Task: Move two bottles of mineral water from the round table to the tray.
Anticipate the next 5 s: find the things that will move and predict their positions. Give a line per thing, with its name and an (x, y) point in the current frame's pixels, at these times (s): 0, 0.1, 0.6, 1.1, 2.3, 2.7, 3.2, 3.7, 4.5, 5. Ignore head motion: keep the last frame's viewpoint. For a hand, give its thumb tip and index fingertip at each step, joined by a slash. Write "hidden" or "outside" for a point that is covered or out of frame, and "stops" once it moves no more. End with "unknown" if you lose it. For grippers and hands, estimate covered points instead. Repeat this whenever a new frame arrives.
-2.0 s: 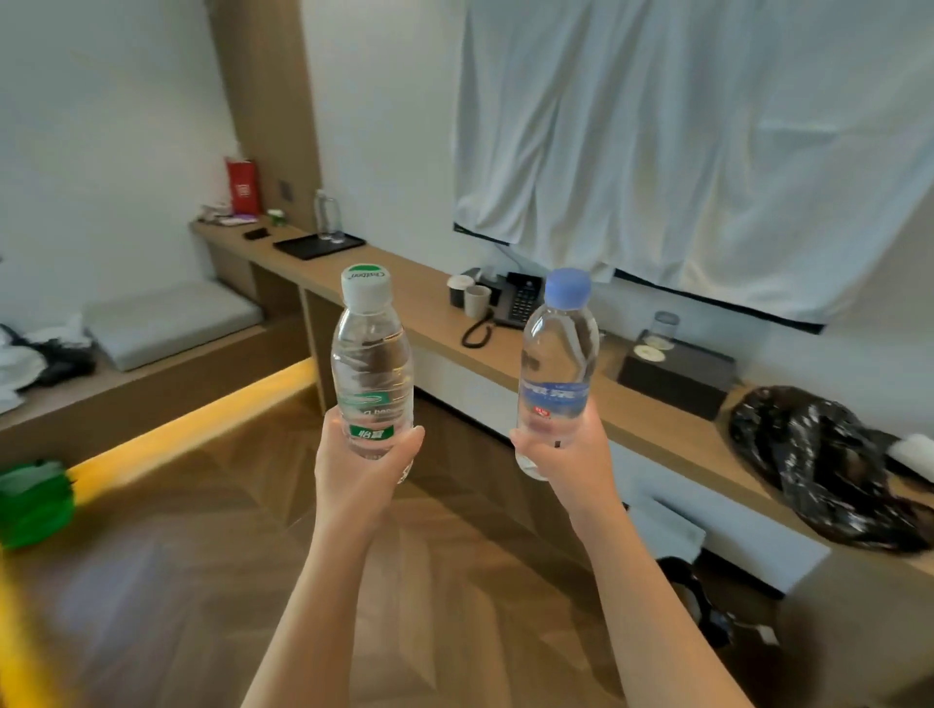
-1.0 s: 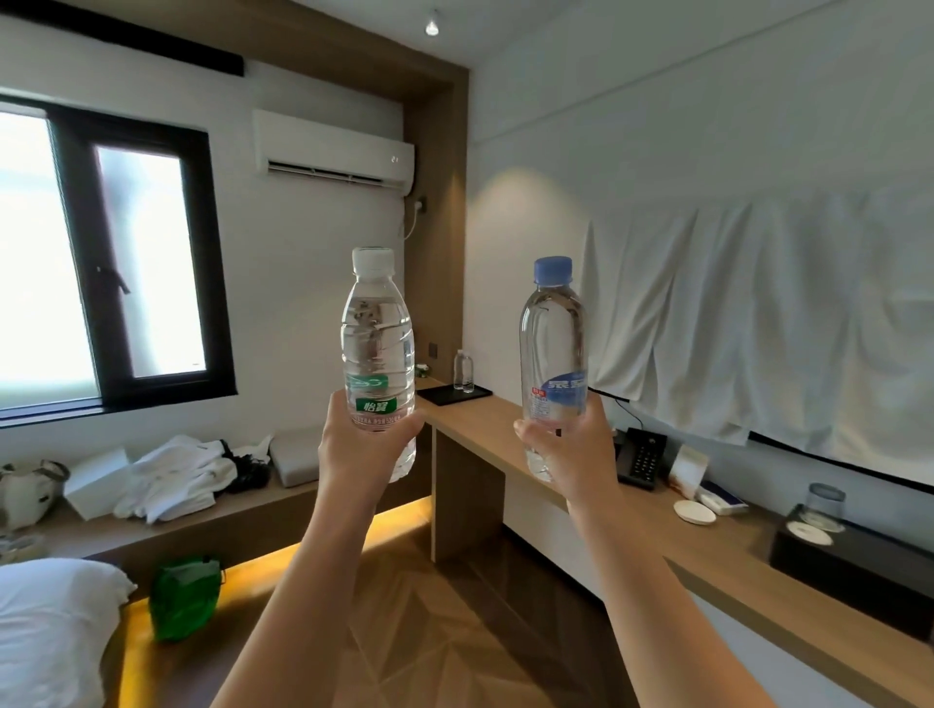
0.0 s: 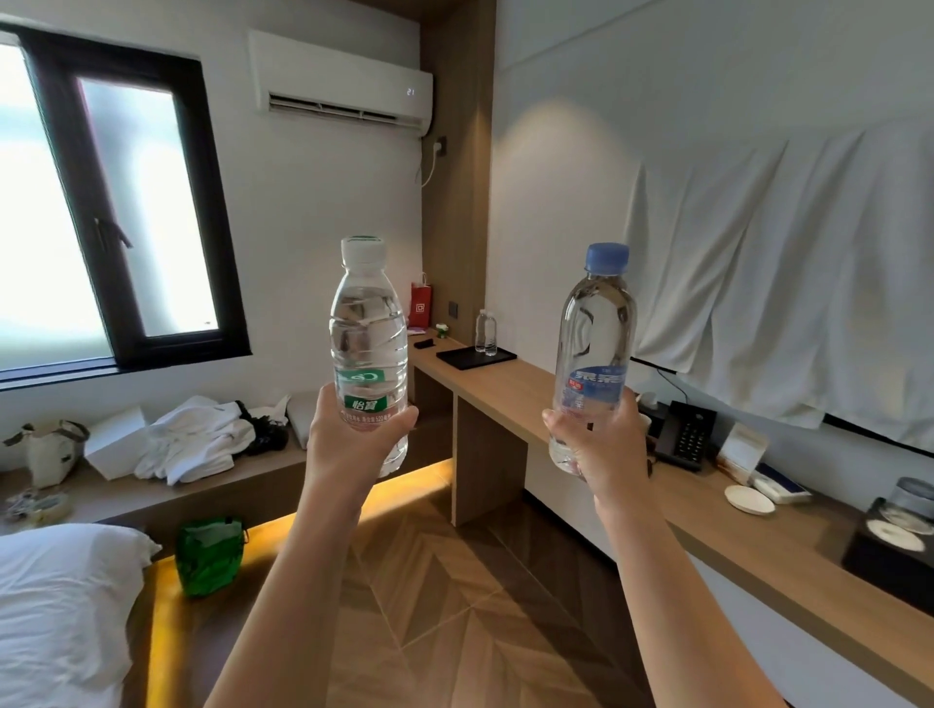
green-label water bottle: (371, 358) (372, 350) (415, 306) (423, 300) (391, 286) (406, 274) (412, 277) (421, 279) (448, 306) (453, 324)
blue-capped water bottle: (593, 359) (585, 350) (569, 311) (531, 300) (457, 289) (466, 278) (463, 281) (454, 280) (469, 314) (468, 327)
left hand: (416, 411)/(368, 377) (420, 402)/(372, 369) (452, 343)/(417, 323) (450, 330)/(423, 312) (406, 304)/(394, 297) (419, 288)/(408, 282) (425, 292)/(416, 283) (429, 298)/(424, 287) (453, 326)/(452, 322) (456, 344)/(458, 344)
right hand: (541, 413)/(581, 385) (533, 400)/(574, 375) (538, 343)/(563, 328) (510, 329)/(532, 311) (441, 304)/(458, 296) (450, 289)/(465, 285) (448, 293)/(462, 291) (449, 299)/(459, 291) (464, 334)/(476, 332) (463, 350)/(475, 350)

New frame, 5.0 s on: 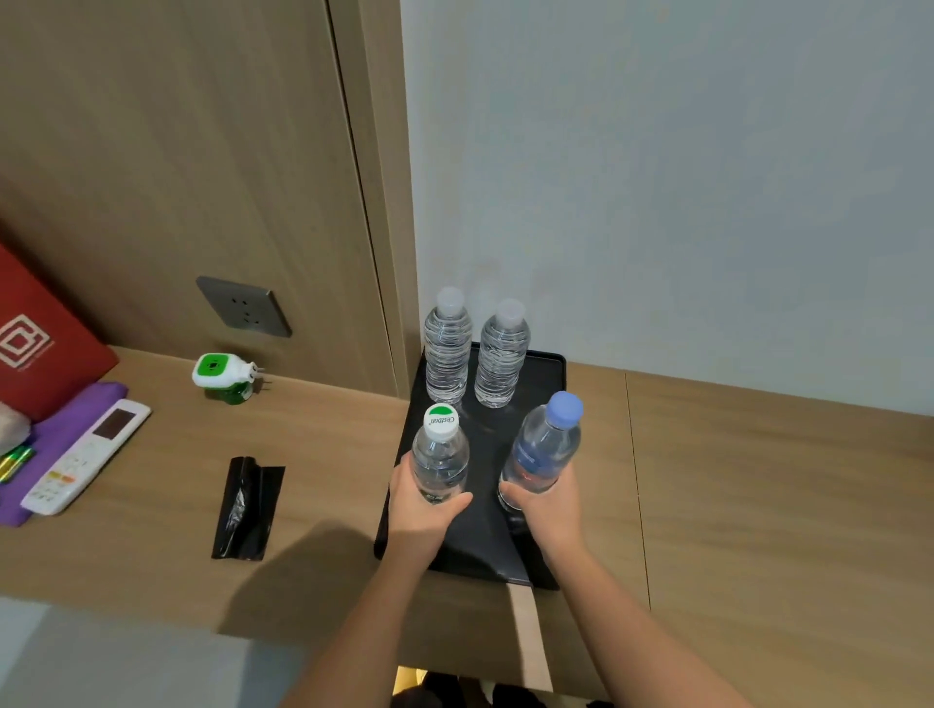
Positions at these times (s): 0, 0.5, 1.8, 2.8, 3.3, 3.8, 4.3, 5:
green-label water bottle: (439, 458) (428, 448) (429, 377) (410, 404) hidden hidden hidden hidden
blue-capped water bottle: (541, 451) (531, 452) (486, 378) (470, 401) hidden hidden hidden hidden
left hand: (475, 498)/(436, 456) (461, 494)/(427, 445) (445, 430)/(420, 405) (581, 579)/(536, 494) outside unknown
right hand: (501, 490)/(531, 457) (493, 489)/(527, 464) (466, 428)/(492, 406) (672, 630)/(725, 565) outside unknown

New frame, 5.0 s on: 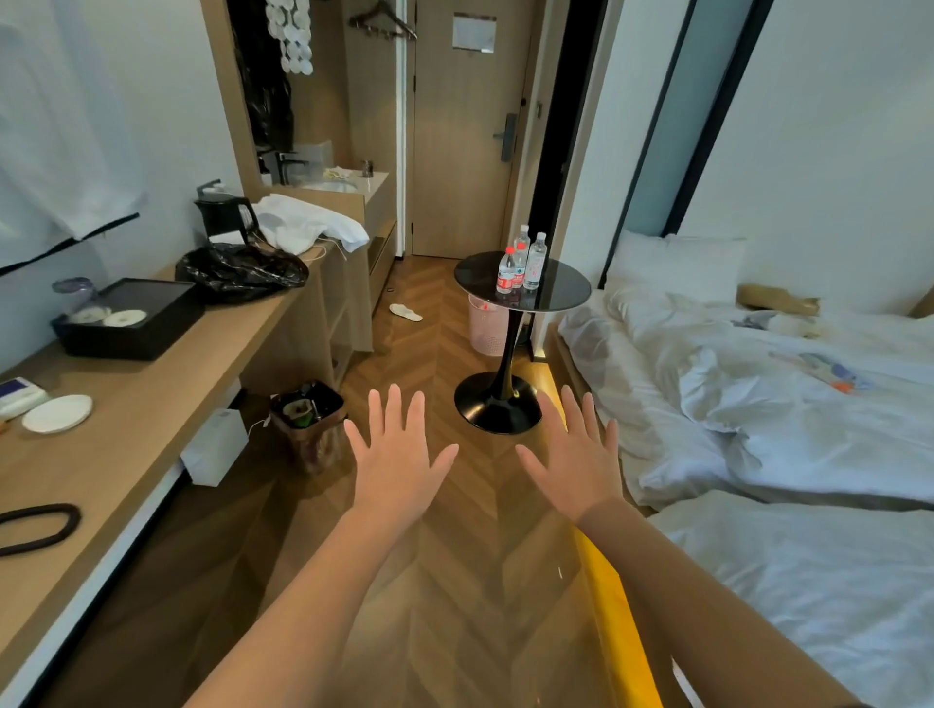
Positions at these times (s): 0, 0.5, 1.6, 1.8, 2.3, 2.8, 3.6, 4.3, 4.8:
white-capped bottle with red lettering: (521, 250) (521, 250) (521, 250) (521, 250) (521, 250) (521, 250) (521, 250) (508, 246) (492, 258)
left hand: (454, 436)/(416, 388) (486, 356)/(455, 323) (495, 264)/(477, 247) (509, 249)/(490, 233) (515, 238)/(498, 224) (516, 218)/(503, 207) (523, 226)/(518, 214) (512, 219)/(510, 217) (499, 229)/(494, 227)
right hand: (519, 438)/(543, 389) (537, 369)/(553, 336) (526, 272)/(539, 255) (540, 259)/(551, 242) (545, 246)/(553, 231) (534, 231)/(541, 218) (542, 243)/(537, 236) stops

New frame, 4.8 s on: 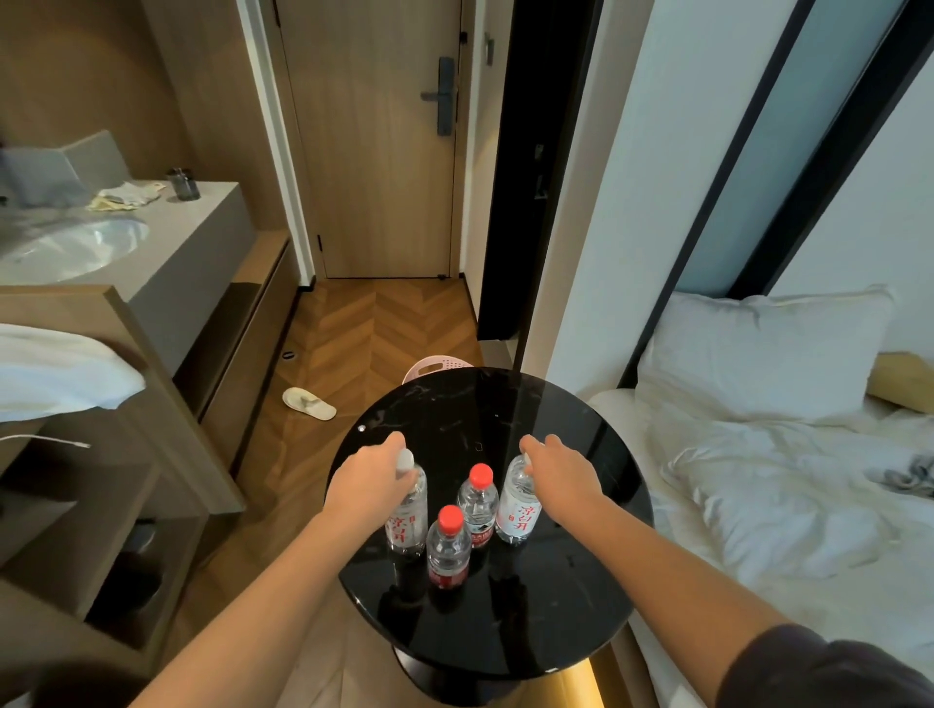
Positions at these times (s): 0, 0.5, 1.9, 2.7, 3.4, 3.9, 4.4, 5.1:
white-capped bottle with red lettering: (407, 508) (399, 547) (408, 592) (392, 573) (276, 629) outside hidden hidden
white-capped bottle with red lettering: (520, 498) (524, 509) (535, 551) (539, 533) (518, 516) (274, 700) hidden hidden
left hand: (412, 462)/(399, 453) (408, 505)/(391, 497) (453, 632)/(399, 576) (441, 607)/(408, 580) (356, 698)/(281, 677) outside unknown
right hand: (542, 479)/(525, 447) (528, 470)/(530, 456) (514, 602)/(541, 538) (507, 574)/(527, 538) (490, 617)/(507, 540) outside unknown

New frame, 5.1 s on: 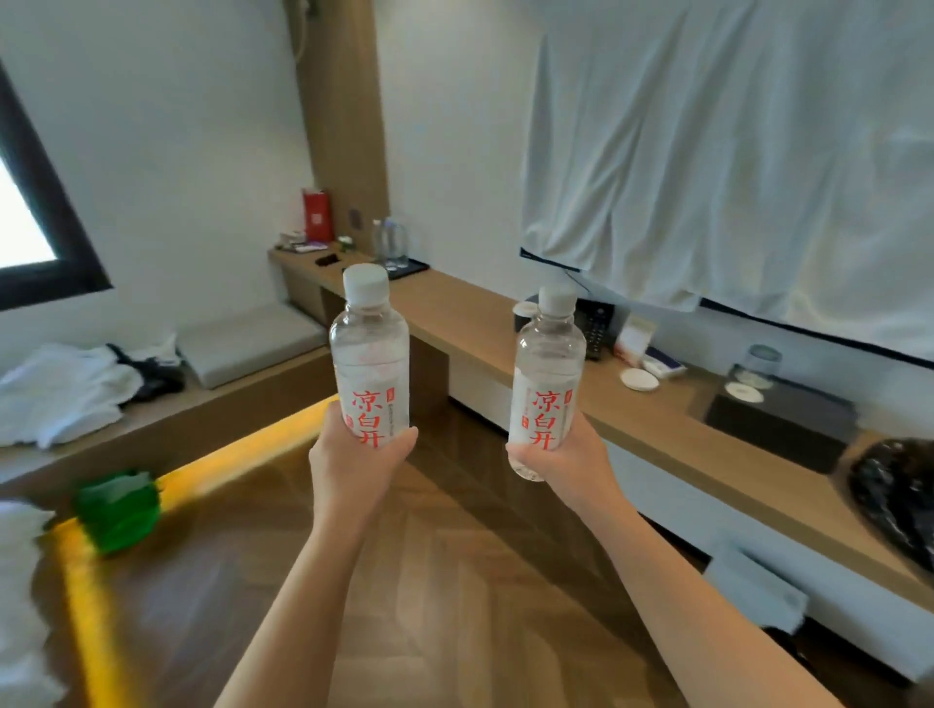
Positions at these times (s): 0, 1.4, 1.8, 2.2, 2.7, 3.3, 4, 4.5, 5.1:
white-capped bottle with red lettering: (372, 365) (134, 298) (190, 285) (253, 225) (285, 218) (277, 184) (290, 186) (310, 173) (323, 188)
white-capped bottle with red lettering: (546, 384) (410, 287) (401, 280) (393, 219) (391, 222) (367, 188) (359, 189) (367, 181) (372, 198)
left hand: (414, 429)/(367, 398) (229, 377)/(155, 350) (259, 348)/(199, 325) (301, 276)/(254, 262) (323, 260)/(283, 247) (304, 217)/(279, 204) (313, 216)/(294, 204) (329, 201)/(314, 189) (339, 211)/(325, 203)
right hand: (505, 444)/(532, 400) (364, 368)/(407, 320) (362, 345)/(400, 308) (364, 266)/(395, 238) (369, 257)/(392, 232) (346, 215)/(364, 200) (339, 209)/(357, 205) (355, 200)/(368, 190) (359, 214)/(373, 208)

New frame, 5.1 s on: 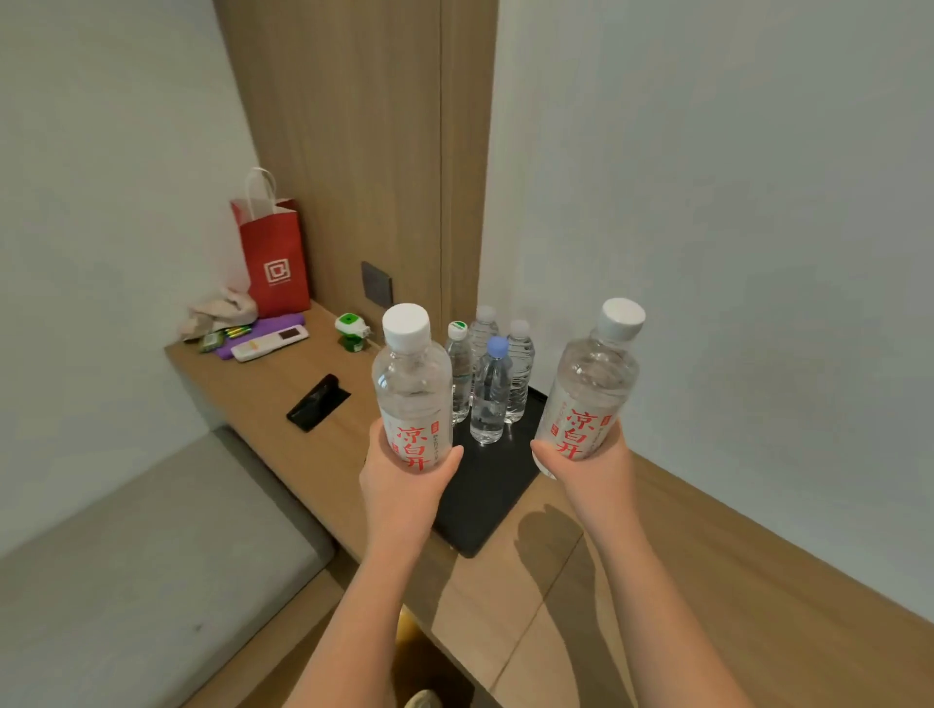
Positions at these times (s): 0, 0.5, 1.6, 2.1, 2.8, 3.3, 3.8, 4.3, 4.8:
white-capped bottle with red lettering: (413, 394) (416, 358) (441, 395) (427, 394) (427, 394) hidden hidden hidden hidden
white-capped bottle with red lettering: (588, 393) (543, 381) (520, 423) (499, 407) (499, 407) hidden hidden hidden hidden
left hand: (463, 447)/(406, 403) (447, 414)/(421, 384) (455, 445)/(439, 417) (442, 476)/(409, 427) outside/(581, 628) outside unknown
right hand: (532, 445)/(573, 411) (503, 416)/(537, 399) (489, 454)/(520, 445) (499, 478)/(548, 450) outside unknown

